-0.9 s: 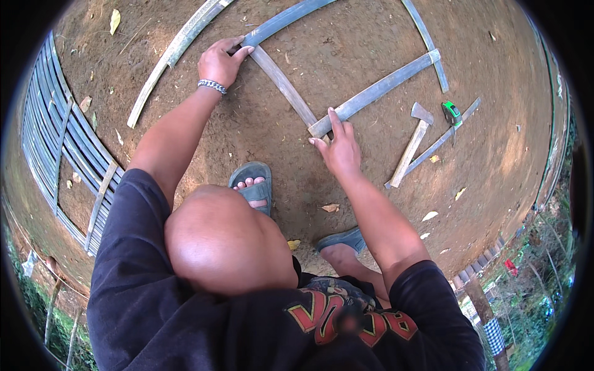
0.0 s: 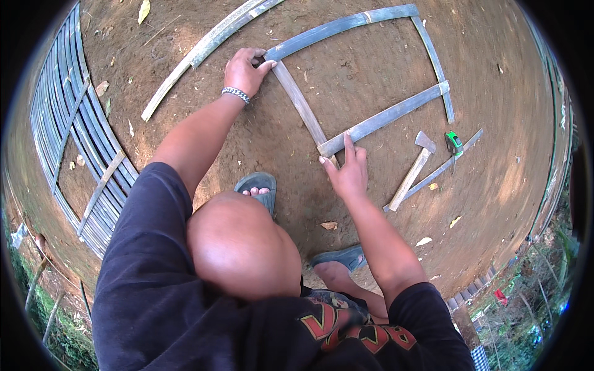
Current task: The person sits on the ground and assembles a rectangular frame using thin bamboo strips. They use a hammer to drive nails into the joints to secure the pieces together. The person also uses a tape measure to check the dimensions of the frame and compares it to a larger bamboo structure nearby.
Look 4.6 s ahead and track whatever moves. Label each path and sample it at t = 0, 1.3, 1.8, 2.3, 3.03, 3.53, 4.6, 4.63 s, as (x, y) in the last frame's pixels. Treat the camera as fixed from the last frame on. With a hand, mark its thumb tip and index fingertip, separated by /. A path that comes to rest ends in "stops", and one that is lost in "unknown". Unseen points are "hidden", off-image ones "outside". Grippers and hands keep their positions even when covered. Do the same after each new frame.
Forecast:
left hand: (274, 63)/(263, 53) (278, 68)/(265, 56) (272, 70)/(266, 61) (268, 64)/(266, 69) (258, 61)/(259, 65) (258, 62)/(258, 65) (264, 62)/(255, 71) (264, 62)/(255, 70)
right hand: (325, 162)/(348, 134) (291, 82)/(290, 57) (288, 82)/(278, 62) (282, 82)/(279, 64) (275, 82)/(269, 62) (276, 83)/(270, 63) (303, 67)/(286, 52) (302, 68)/(284, 53)

